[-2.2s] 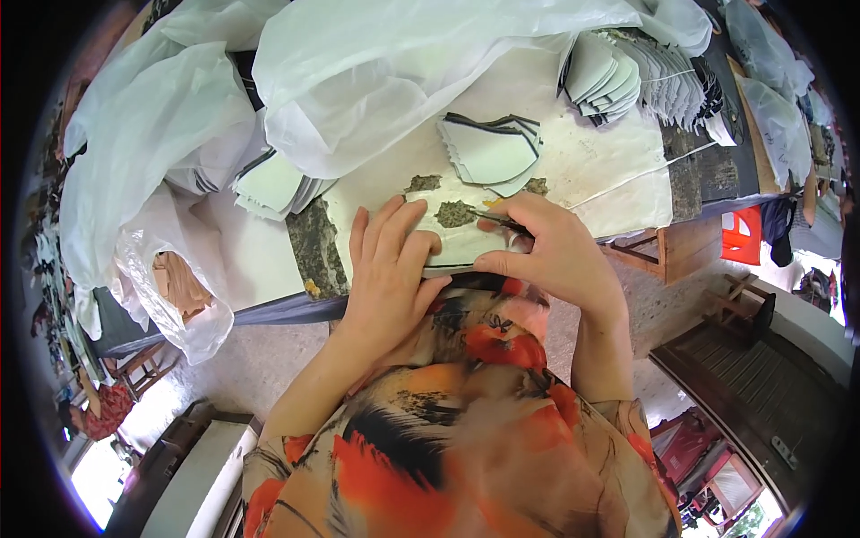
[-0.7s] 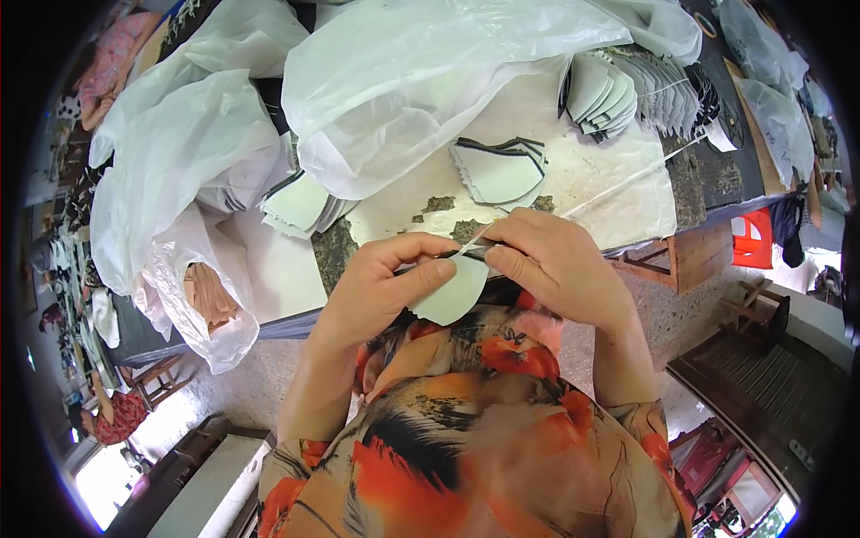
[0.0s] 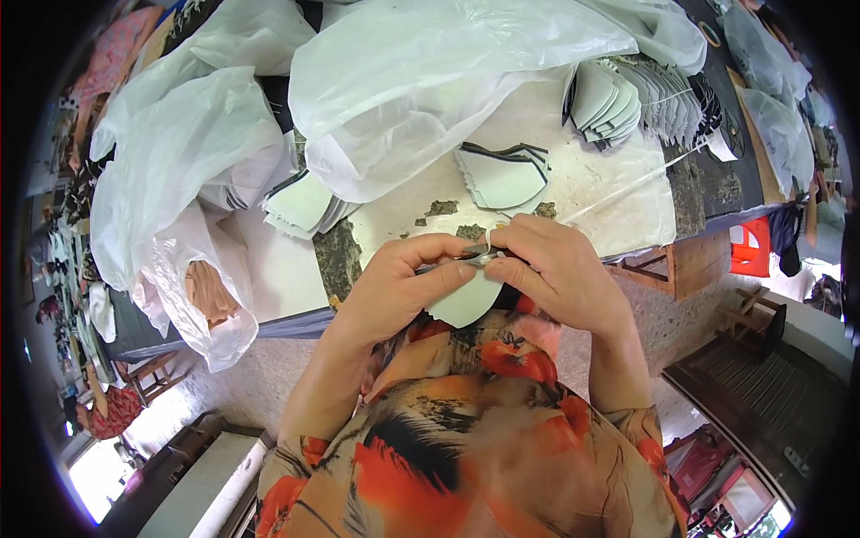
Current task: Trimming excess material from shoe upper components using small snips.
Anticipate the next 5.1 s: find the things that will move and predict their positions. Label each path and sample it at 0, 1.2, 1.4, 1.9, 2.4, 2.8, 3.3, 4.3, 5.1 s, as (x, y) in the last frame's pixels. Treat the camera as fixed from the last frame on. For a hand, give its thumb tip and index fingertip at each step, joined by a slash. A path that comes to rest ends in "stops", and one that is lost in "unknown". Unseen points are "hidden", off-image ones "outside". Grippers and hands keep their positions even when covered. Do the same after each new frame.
small black thread snips: (484, 250) (524, 225) (559, 201) (552, 191) (535, 217) (537, 229) (559, 218) (500, 262) (433, 255)
long narrow white tape: (621, 192) (615, 188) (624, 172) (623, 173) (617, 161) (617, 174) (627, 191) (612, 196) (603, 209)
pale shoe piece with black trim: (464, 296) (303, 205) stops
pale shoe piece with black trim: (504, 180) (504, 180) (504, 180) (506, 188) (494, 215) (488, 222) (483, 247) (446, 257) (407, 281)
left hand: (469, 270)/(479, 259) (285, 203)/(283, 196) (393, 233)/(388, 217) (490, 212)/(476, 170) (487, 238)/(484, 184) (483, 237)/(483, 187) (460, 254)/(444, 232) (448, 289)/(443, 285) (423, 314)/(426, 280)
right hand: (492, 270)/(491, 243) (507, 226)/(501, 222) (535, 203)/(533, 196) (531, 198)/(543, 174) (523, 222)/(529, 205) (519, 235)/(524, 227) (532, 224)/(533, 221) (479, 274)/(484, 262) (433, 262)/(439, 250)

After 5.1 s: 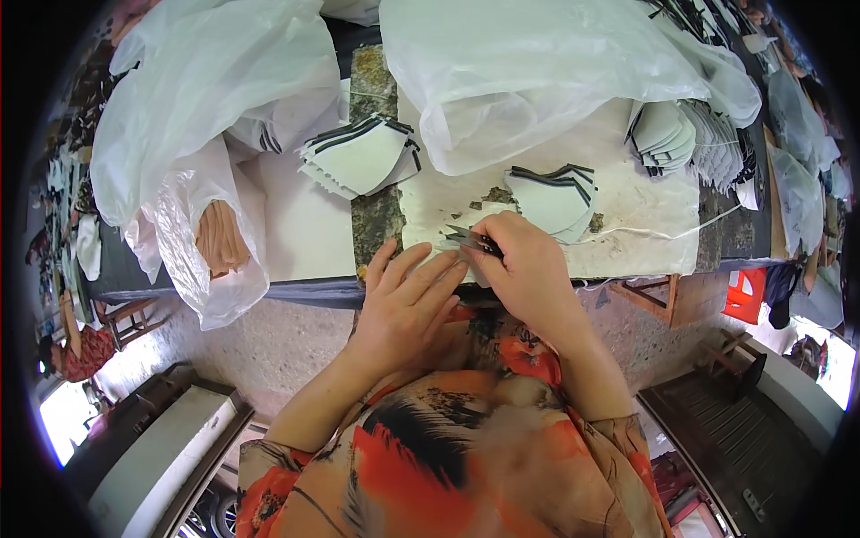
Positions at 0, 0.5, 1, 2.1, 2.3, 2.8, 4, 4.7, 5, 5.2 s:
small black thread snips: (476, 241) (471, 232) (476, 235) (513, 226) (517, 228) (532, 225) (527, 218) (531, 231) stops
long narrow white tape: (648, 231) (645, 229) (645, 231) (655, 224) (656, 224) (658, 216) (660, 217) (661, 228) stops
pale shoe piece with black trim: (450, 264) (453, 260) (459, 260) (485, 258) (489, 257) (490, 258) (500, 257) (491, 265) stops
left hand: (449, 299)/(462, 265) (448, 300)/(461, 268) (449, 296)/(459, 267) (467, 271)/(468, 240) (466, 269)/(474, 243) (466, 268)/(471, 241) (459, 274)/(493, 241) (476, 285)/(471, 231) (478, 280)/(479, 224) (484, 264)/(483, 221)
right hand: (474, 248)/(482, 237) (474, 243)/(479, 230) (478, 244)/(484, 232) (514, 235)/(523, 225) (515, 237)/(527, 226) (516, 230)/(527, 226) (519, 228)/(535, 219) (520, 248)/(532, 225) (518, 255)/(532, 241) (522, 249)/(531, 235)

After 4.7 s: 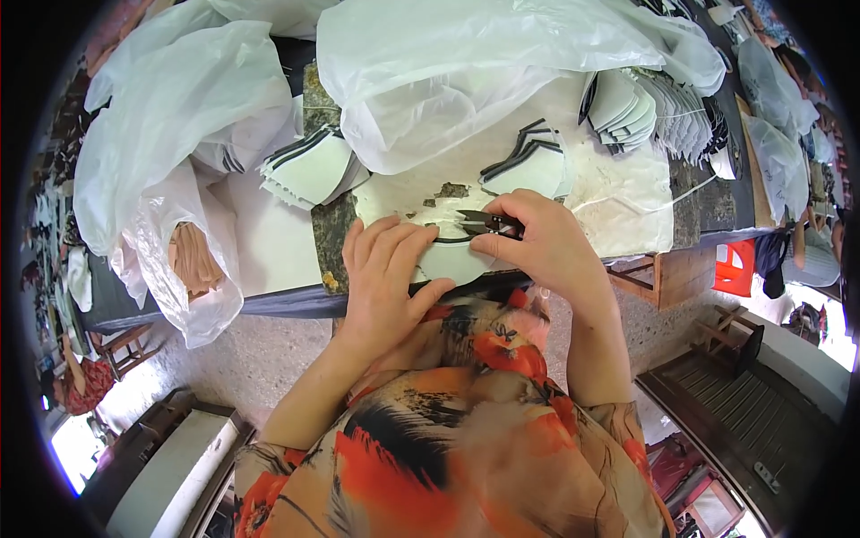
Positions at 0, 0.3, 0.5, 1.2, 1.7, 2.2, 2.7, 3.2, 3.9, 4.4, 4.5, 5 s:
small black thread snips: (492, 223) (487, 232) (491, 226) (470, 238) (473, 239) (488, 219) (503, 243) (491, 287) (525, 300) (596, 184) (588, 184) (590, 198)
long narrow white tape: (628, 206) (628, 207) (629, 207) (623, 192) (626, 192) (621, 177) (618, 203) (639, 202) (643, 213) (654, 180) stops
pale shoe piece with black trim: (451, 261) (448, 270) (449, 264) (417, 278) (443, 281) (440, 269) (323, 172) (307, 173) stops
pale shoe piece with black trim: (525, 172) (525, 172) (525, 172) (525, 172) (525, 172) (525, 172) (525, 172) (525, 172) (529, 176) (534, 182) (534, 182) (526, 192)
left hand: (443, 282)/(431, 228) (444, 277)/(438, 221) (446, 261)/(442, 218) (412, 268)/(427, 252) (440, 259)/(454, 244) (435, 253)/(448, 232) (316, 176)/(314, 167) (474, 219)/(476, 206) (507, 201)/(499, 154) (506, 205)/(505, 161) (507, 205)/(505, 163) (522, 193)/(503, 170)
right hand: (481, 241)/(494, 217) (480, 248)/(495, 233) (483, 242)/(493, 227) (473, 250)/(473, 237) (471, 258)/(478, 235) (475, 229)/(475, 227) (488, 250)/(479, 243) (487, 292)/(478, 277) (486, 301)/(487, 292) (581, 177)/(575, 171) (577, 175)/(573, 167) (574, 188)/(566, 179)

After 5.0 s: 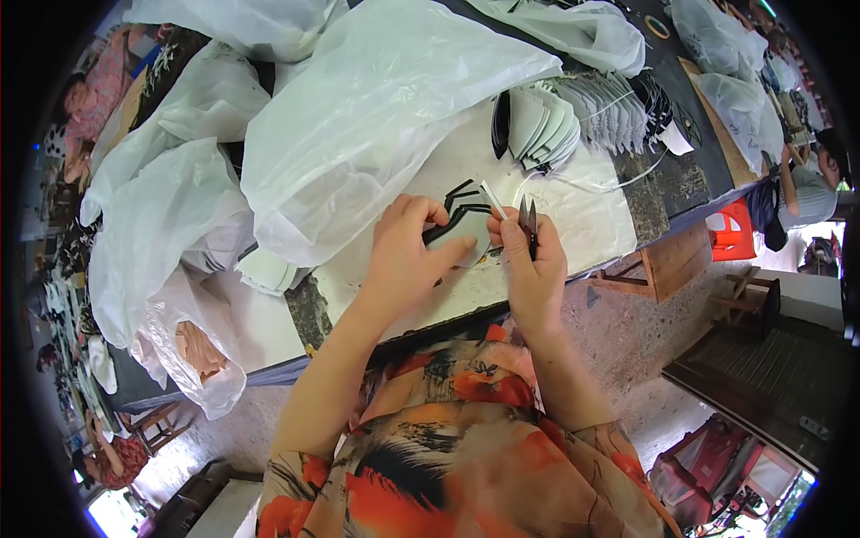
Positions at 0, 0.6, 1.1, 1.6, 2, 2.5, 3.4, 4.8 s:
small black thread snips: (528, 226) (522, 238) (517, 241) (514, 236) (502, 256) (501, 238) (469, 273) (406, 292)
long narrow white tape: (585, 187) (592, 185) (586, 180) (586, 200) (574, 214) (574, 204) (549, 218) (527, 227)
pale shoe piece with black trim: (462, 239) (454, 247) (462, 261) (458, 268) (450, 276) (436, 291) (413, 303) (384, 322)
pale shoe piece with black trim: hidden (439, 208) (446, 216) (436, 227) (421, 220) (392, 274) (365, 262) (365, 262)
left hand: (462, 239)/(440, 223) (457, 197)/(451, 206) (467, 205)/(463, 216) (455, 204)/(450, 212) (449, 201)/(444, 206) (431, 280)/(435, 256) (399, 341)/(411, 323) (401, 354)/(408, 329)
right hand: (508, 222)/(501, 215) (500, 235)/(492, 228) (487, 243)/(495, 235) (484, 244)/(483, 215) (472, 272)/(476, 262) (471, 261)/(472, 251) (448, 278)/(450, 272) (392, 299)/(406, 297)

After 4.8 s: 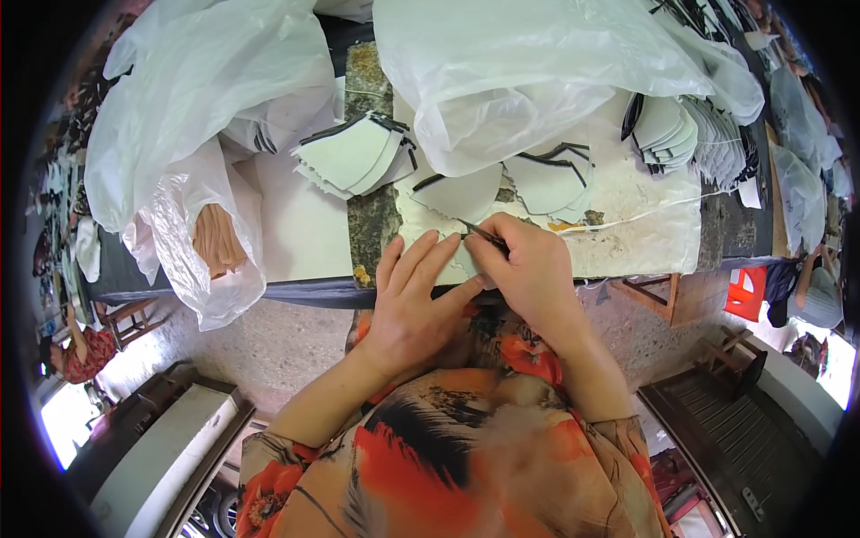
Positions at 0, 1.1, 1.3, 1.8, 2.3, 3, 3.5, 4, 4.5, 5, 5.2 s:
small black thread snips: (486, 237) (504, 230) (518, 230) (530, 227) (538, 221) (542, 221) (535, 233) (528, 256) (525, 245) (526, 241) (530, 239)
long narrow white tape: (632, 217) (650, 215) (651, 214) (655, 216) (655, 215) (666, 216) stops
pale shoe piece with black trim: (454, 262) (482, 262) (487, 260) (496, 259) (503, 260) (500, 258) (490, 270) (472, 281) (483, 275) (500, 280) (504, 279)
left hand: (455, 301)/(477, 277) (480, 294)/(474, 244) (479, 287)/(474, 242) (481, 288)/(486, 243) (478, 286)/(499, 242) (484, 285)/(482, 228) (500, 265)/(485, 228) (482, 260)/(472, 266) (489, 251)/(488, 247) (505, 251)/(506, 247) (510, 252)/(512, 248)
right hand: (472, 240)/(482, 242) (495, 234)/(509, 234) (509, 236)/(524, 236) (521, 236)/(535, 234) (525, 228)/(539, 221) (529, 231)/(544, 222) (516, 259)/(528, 246) (552, 262)/(530, 233) (542, 258)/(531, 231) (535, 252)/(530, 231) (536, 253)/(532, 232)

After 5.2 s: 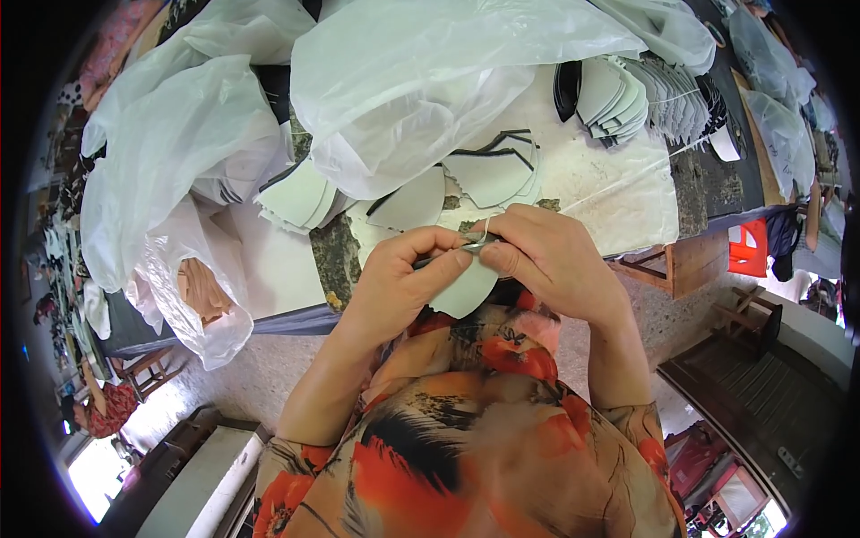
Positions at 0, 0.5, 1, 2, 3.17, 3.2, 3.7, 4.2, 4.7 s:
small black thread snips: (481, 239) (492, 215) (515, 236) (468, 298) (450, 263) (451, 262) (427, 252) stops
long narrow white tape: (621, 183) (623, 181) (612, 190) (602, 218) (583, 214) (583, 214) (584, 197) (581, 191) (580, 190)
pale shoe piece with black trim: (462, 284) (463, 279) (326, 231) (299, 199) stops
pale shoe piece with black trim: (408, 202) (408, 202) (408, 202) (439, 255) (424, 259) (424, 259) (409, 270) stops
left hand: (464, 256)/(469, 252) (461, 248)/(466, 246) (321, 208)/(324, 197) (431, 310)/(436, 289) (399, 283)/(398, 261) (399, 286)/(398, 262) (417, 313)/(417, 283) stops
right hand: (487, 253)/(484, 233) (496, 226)/(492, 216) (497, 254)/(494, 231) (452, 307)/(455, 298) (429, 284)/(432, 280) (430, 283)/(433, 280) (416, 268)/(427, 261) (419, 256)/(432, 247) (420, 258)/(432, 250)

